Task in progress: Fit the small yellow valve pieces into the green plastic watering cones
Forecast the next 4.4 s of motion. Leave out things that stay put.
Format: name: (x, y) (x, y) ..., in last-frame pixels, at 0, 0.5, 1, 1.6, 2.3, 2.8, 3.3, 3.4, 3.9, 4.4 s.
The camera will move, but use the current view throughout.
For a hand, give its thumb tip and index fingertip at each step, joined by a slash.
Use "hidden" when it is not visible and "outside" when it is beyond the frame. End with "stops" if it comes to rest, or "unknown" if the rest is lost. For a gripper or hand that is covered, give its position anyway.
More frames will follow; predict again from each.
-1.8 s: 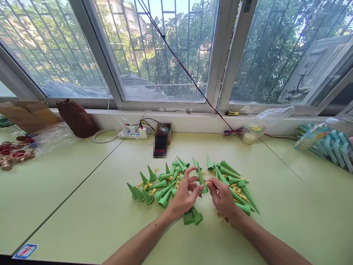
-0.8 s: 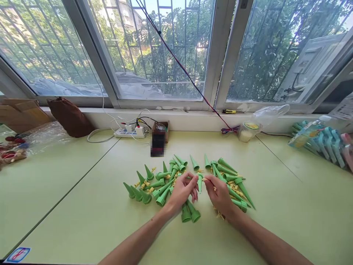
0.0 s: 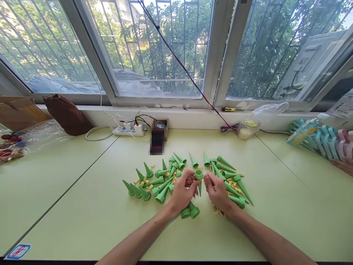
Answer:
small yellow valve piece: (205, 177) (203, 178) (203, 178) (202, 179) (200, 178) (200, 178) (200, 176) (198, 173) stops
left hand: (201, 180)/(196, 179) (200, 178)/(194, 178) (202, 178)/(195, 179) (202, 178)/(197, 174) (201, 177)/(198, 171) (202, 178)/(197, 172) (200, 175)/(195, 169) (199, 174)/(194, 167) stops
right hand: (205, 175)/(208, 186) (203, 177)/(208, 188) (204, 176)/(208, 187) (202, 178)/(206, 188) (201, 180)/(203, 188) (201, 181)/(204, 190) (202, 177)/(203, 186) (206, 173)/(205, 179) (204, 172)/(199, 169) (204, 176)/(197, 175)

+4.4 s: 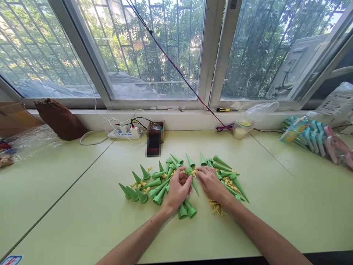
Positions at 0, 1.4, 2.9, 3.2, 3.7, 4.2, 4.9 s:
right hand: (201, 176)/(194, 175) (200, 174)/(195, 173) (201, 175)/(196, 173) (200, 175)/(198, 177) stops

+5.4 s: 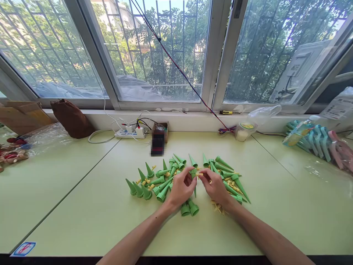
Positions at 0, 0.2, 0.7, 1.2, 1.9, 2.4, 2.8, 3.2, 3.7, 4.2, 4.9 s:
green plastic watering cone: (194, 181) (196, 182) (196, 182) (195, 182) (195, 182) (195, 182) (195, 181) (196, 182) (196, 183) (196, 180) (178, 186)
small yellow valve piece: (198, 174) (200, 175) (199, 176) (199, 175) (198, 176) (199, 176) (199, 175) (199, 176) (199, 176) (200, 174) (186, 178)
left hand: (197, 178)/(197, 171) (198, 179)/(198, 172) (197, 179)/(198, 172) (197, 179)/(198, 172) (197, 178)/(197, 171) (198, 180)/(199, 173) (197, 179)/(198, 172) (198, 181)/(199, 173) (198, 180)/(199, 173) (197, 177)/(198, 168) (183, 187)/(184, 182)
right hand: (200, 175)/(199, 177) (201, 173)/(205, 183) (201, 174)/(203, 181) (201, 174)/(202, 180) (201, 173)/(203, 181) (201, 173)/(203, 183) (199, 176)/(198, 178) (200, 174)/(206, 185) (200, 174)/(204, 184) (201, 172)/(207, 183) (209, 167)/(211, 182)

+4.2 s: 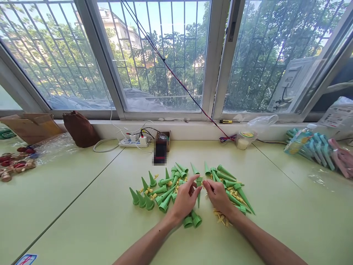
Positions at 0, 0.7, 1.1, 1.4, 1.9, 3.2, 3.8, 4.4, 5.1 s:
green plastic watering cone: (199, 189) (181, 194) (154, 206) (153, 209) (157, 210) stops
green plastic watering cone: (196, 219) (196, 219) (196, 219) (196, 219) (196, 219) (196, 199) (202, 178) (194, 179) (183, 171)
small yellow valve piece: (202, 183) (189, 187) (161, 204) stops
left hand: (200, 186)/(201, 177) (186, 195)/(187, 191) (161, 208)/(159, 210) (160, 212)/(155, 221) (157, 211)/(150, 210) (189, 210)/(188, 216) (202, 179)/(201, 182) (198, 176)/(197, 180) (186, 170)/(186, 173)
right hand: (204, 181)/(210, 192) (212, 175)/(213, 191) (207, 180)/(209, 196) (206, 180)/(209, 197) (202, 183)/(207, 195) (196, 201)/(191, 191) (201, 187)/(204, 176) (205, 181)/(203, 176) (203, 186)/(199, 179)

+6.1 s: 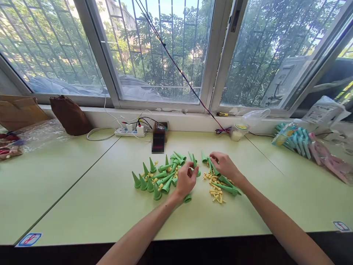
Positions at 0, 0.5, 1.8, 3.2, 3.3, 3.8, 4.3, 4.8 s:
right hand: (211, 158)/(209, 159) (212, 169)/(207, 172) (204, 166)/(198, 166) (202, 166)/(201, 167) (202, 166)/(200, 167) (201, 166)/(200, 169) (199, 167)/(200, 173) (199, 168)/(196, 166)

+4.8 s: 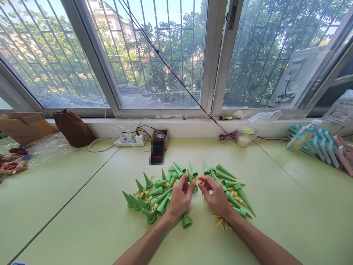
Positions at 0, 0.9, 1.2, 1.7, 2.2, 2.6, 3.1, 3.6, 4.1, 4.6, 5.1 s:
green plastic watering cone: (192, 181) (192, 182) (192, 181) (192, 182) (193, 184) (194, 185) (195, 185) (195, 186) (197, 187) (197, 187) (194, 184)
left hand: (196, 181)/(195, 183) (195, 182)/(195, 183) (195, 183)/(194, 185) (196, 183)/(194, 185) (197, 185)/(195, 187) (197, 186)/(196, 187) (197, 186)/(196, 188) (199, 188)/(198, 188) (200, 192)/(200, 193) (200, 191)/(197, 193) (198, 187)/(196, 188)
right hand: (200, 184)/(197, 180) (200, 182)/(197, 183) (199, 183)/(199, 189) (199, 183)/(201, 192) (199, 184)/(205, 194) (200, 184)/(207, 194) (200, 183)/(205, 195) (200, 185)/(206, 196) (201, 183)/(206, 197) (201, 183)/(205, 196) (199, 185)/(198, 189)

